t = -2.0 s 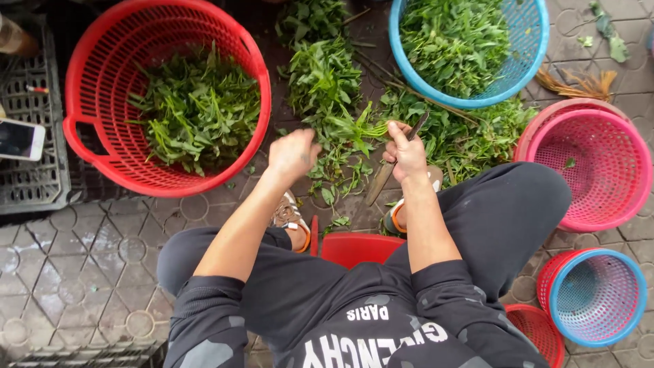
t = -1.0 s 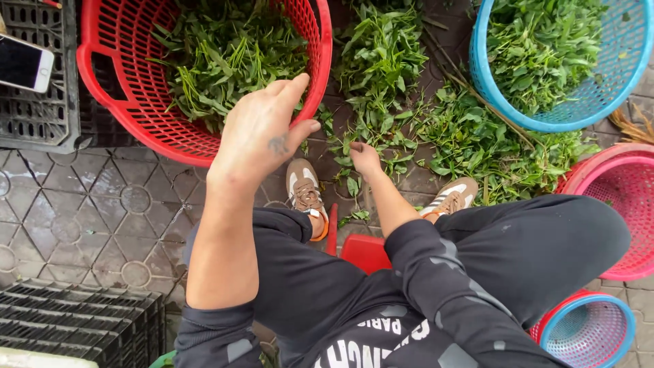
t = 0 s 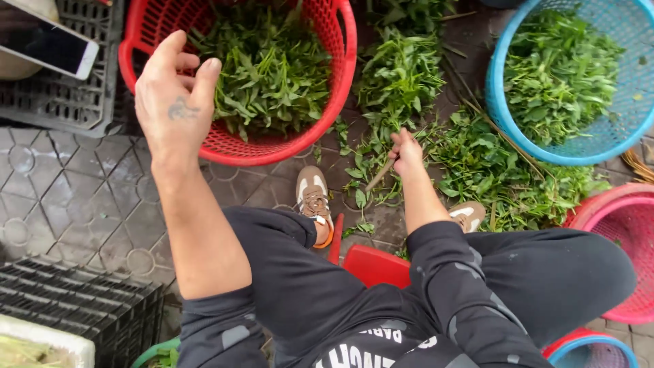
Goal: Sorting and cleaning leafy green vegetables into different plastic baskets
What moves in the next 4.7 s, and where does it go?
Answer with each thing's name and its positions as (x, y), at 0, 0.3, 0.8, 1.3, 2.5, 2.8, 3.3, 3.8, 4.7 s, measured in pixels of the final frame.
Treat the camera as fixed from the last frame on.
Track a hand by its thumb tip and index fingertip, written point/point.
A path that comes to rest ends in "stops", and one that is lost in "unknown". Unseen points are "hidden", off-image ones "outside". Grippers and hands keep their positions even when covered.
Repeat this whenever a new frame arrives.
knife with long worn blade: (387, 166) (412, 171) (447, 200) (431, 217) (408, 202) (412, 208) (425, 213) (420, 195) (406, 186)
bunch of leafy stems: (401, 102) (410, 109) (415, 174) (412, 166) (403, 140) (394, 140) (395, 160) (416, 164) hidden
left hand: (213, 62)/(182, 35) (316, 86)/(307, 56) (421, 172)/(417, 169) (420, 163)/(417, 163) (380, 118)/(373, 114) (404, 141)/(399, 138) (374, 171)/(380, 146) (407, 180)/(413, 155) (344, 130)/(331, 90)
right hand: (402, 129)/(399, 133) (414, 135)/(417, 132) (437, 172)/(438, 166) (437, 163)/(431, 153) (414, 163)/(412, 154) (447, 158)/(414, 154) (429, 164)/(430, 155) (455, 146)/(444, 148) (397, 186)/(402, 190)

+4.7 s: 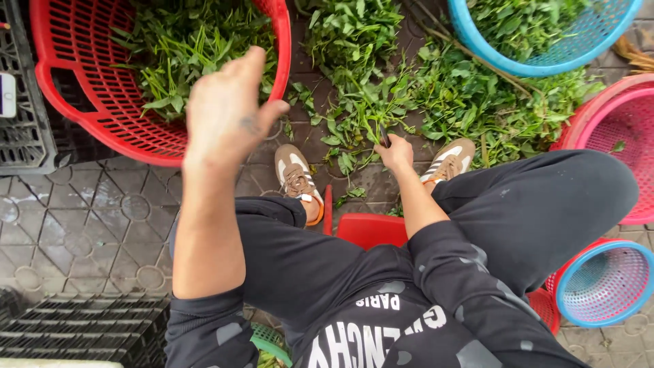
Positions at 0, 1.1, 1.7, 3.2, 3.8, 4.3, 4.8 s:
knife with long worn blade: (386, 143) (406, 158) (410, 154) (392, 145) (390, 113) (397, 150) (409, 165)
leafy green sprig: (371, 125) (368, 121) (369, 134) (380, 123) (174, 6) hidden hidden
left hand: (286, 106)/(256, 65) (364, 125)/(367, 116) (365, 129)/(363, 134) (383, 127)/(378, 127) (258, 88)/(221, 48) (371, 115)/(396, 93) (376, 114)/(379, 112)
right hand: (377, 146)/(382, 149) (447, 101)/(429, 98) (455, 85)/(435, 79) (395, 112)/(390, 108) (386, 110)/(389, 100) (390, 110)/(390, 105) (432, 110)/(398, 106)

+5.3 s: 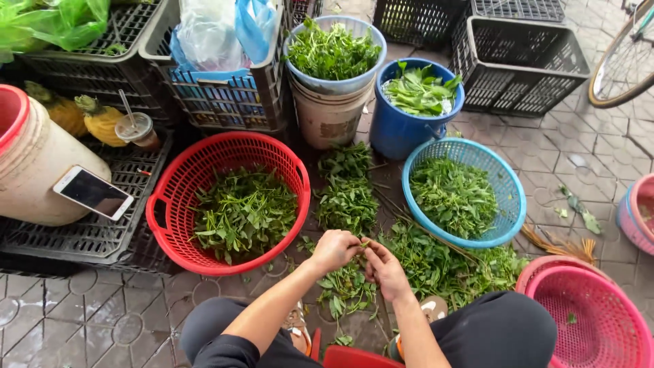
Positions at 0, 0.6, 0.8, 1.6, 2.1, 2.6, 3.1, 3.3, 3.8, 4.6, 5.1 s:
knife with long worn blade: (374, 286) (369, 292) (377, 262) (377, 225) (384, 261) (363, 255) (393, 260) (376, 268) (366, 271) (380, 264) (388, 260)
leafy green sprig: (360, 247) (265, 193) hidden hidden hidden hidden hidden hidden hidden hidden hidden
bunch of leafy stems: hidden hidden (344, 190) (337, 188) (343, 238) (328, 229) (360, 230) (355, 233) (343, 212) hidden hidden
leafy green sprig: hidden hidden hidden hidden hidden hidden hidden hidden hidden (356, 251) (373, 248)
left hand: (362, 249)/(360, 248) (274, 202)/(255, 175) (312, 236)/(311, 205) (320, 244)/(324, 216) (313, 268)/(315, 242) (315, 246)/(317, 222) (350, 240)/(347, 241) (343, 241)/(338, 243) (354, 236)/(358, 240) (303, 235)/(302, 210) (371, 234)/(361, 228)
right hand: (367, 251)/(363, 242) (366, 268)/(359, 275) (367, 253)/(370, 251) (361, 220)/(365, 218) (371, 266)/(370, 261) (352, 257)/(352, 253) (386, 246)/(384, 239) (379, 246)/(363, 248) (370, 229)/(368, 233) (367, 251)/(363, 246) (375, 251)/(373, 241)

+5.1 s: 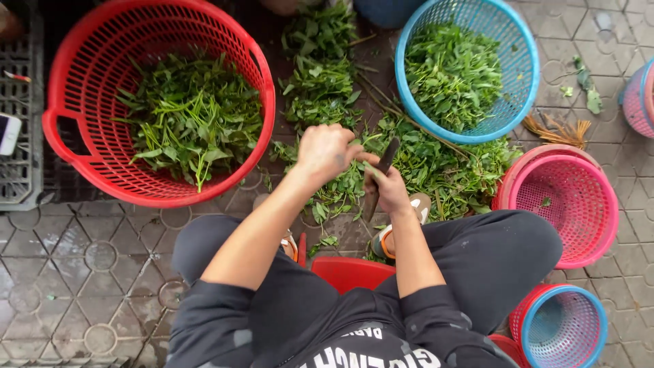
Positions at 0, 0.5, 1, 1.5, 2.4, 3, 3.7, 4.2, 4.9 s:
knife with long worn blade: (380, 176) (367, 197) (359, 176) (353, 160) (374, 185) (379, 207) (362, 206) (379, 195) (349, 188)
leafy green sprig: (363, 166) (355, 154) hidden hidden hidden hidden hidden hidden hidden
leafy green sprig: hidden hidden (327, 157) (320, 156) (345, 156) (342, 164) (334, 155) (290, 119) hidden
left hand: (362, 150)/(349, 143) (353, 157)/(352, 161) (235, 139)/(211, 113) (272, 158)/(263, 125) (338, 165)/(337, 158) (338, 173)/(333, 173) (339, 158)/(330, 157) (284, 135)/(276, 134) (262, 162)/(255, 123)
right hand: (366, 167)/(362, 155) (369, 156)/(366, 145) (340, 155)/(340, 151) (337, 155)/(338, 150) (395, 150)/(359, 152) (367, 165)/(360, 154) (349, 168)/(349, 153) (403, 153)/(393, 161) (327, 173)/(330, 171)

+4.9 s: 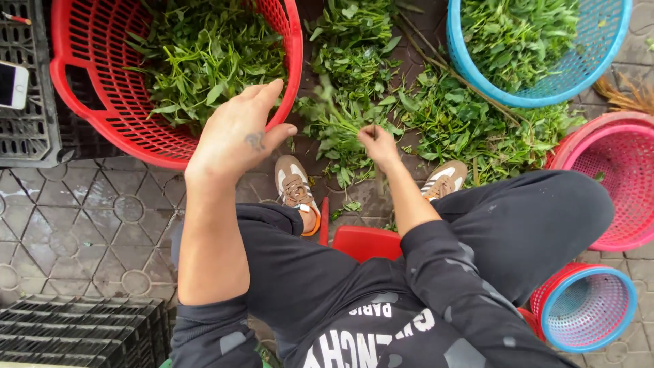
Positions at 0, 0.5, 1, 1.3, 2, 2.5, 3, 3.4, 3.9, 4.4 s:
knife with long worn blade: (378, 155) (424, 158) (412, 167) (391, 180) (416, 151) (402, 179) (392, 170) (376, 148) (378, 156) (397, 164)
leafy green sprig: (339, 123) (382, 135) (398, 136) (278, 59) hidden hidden hidden hidden hidden hidden
leafy green sprig: hidden hidden hidden hidden (378, 127) (387, 122) (236, 52) hidden hidden hidden
left hand: (287, 131)/(280, 83) (369, 134)/(368, 124) (389, 137)/(388, 138) (280, 98)/(259, 46) (365, 129)/(362, 120) (391, 126)/(387, 131) (263, 84)/(217, 30) (305, 115)/(293, 76) (315, 143)/(309, 102) (331, 132)/(336, 111)
right hand: (355, 138)/(358, 135) (398, 138)/(401, 133) (438, 116)/(425, 113) (398, 139)/(388, 146) (401, 128)/(400, 128) (406, 128)/(401, 121) (380, 141)/(379, 136) (364, 150)/(369, 146) (363, 149)/(364, 138) (370, 150)/(374, 146)

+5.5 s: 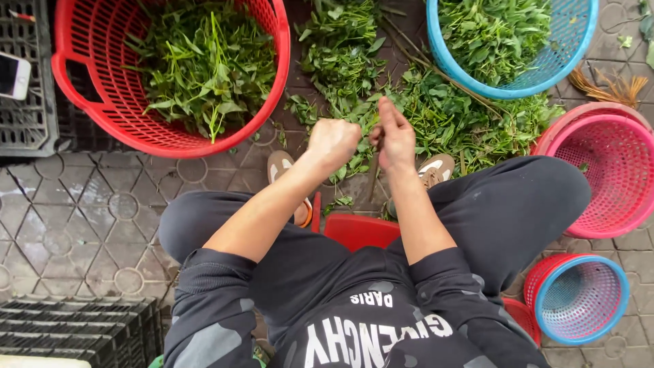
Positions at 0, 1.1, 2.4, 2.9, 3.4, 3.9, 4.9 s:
knife with long worn blade: (375, 164) (383, 160) (385, 132) (381, 152) (403, 157) (381, 176) (342, 157)
leafy green sprig: hidden hidden hidden (350, 127) (365, 121) (367, 128) hidden
left hand: (353, 134)/(352, 142) (352, 123)/(348, 123) (302, 103)/(295, 67) (311, 125)/(307, 88) (343, 109)/(343, 109) (360, 128)/(353, 131) (304, 116)/(299, 79)
right hand: (383, 103)/(378, 103) (393, 111)/(367, 117) (382, 139)/(384, 131) (356, 139)/(360, 133) (380, 131)/(382, 130) (382, 128)/(375, 122) (314, 151)/(306, 138)

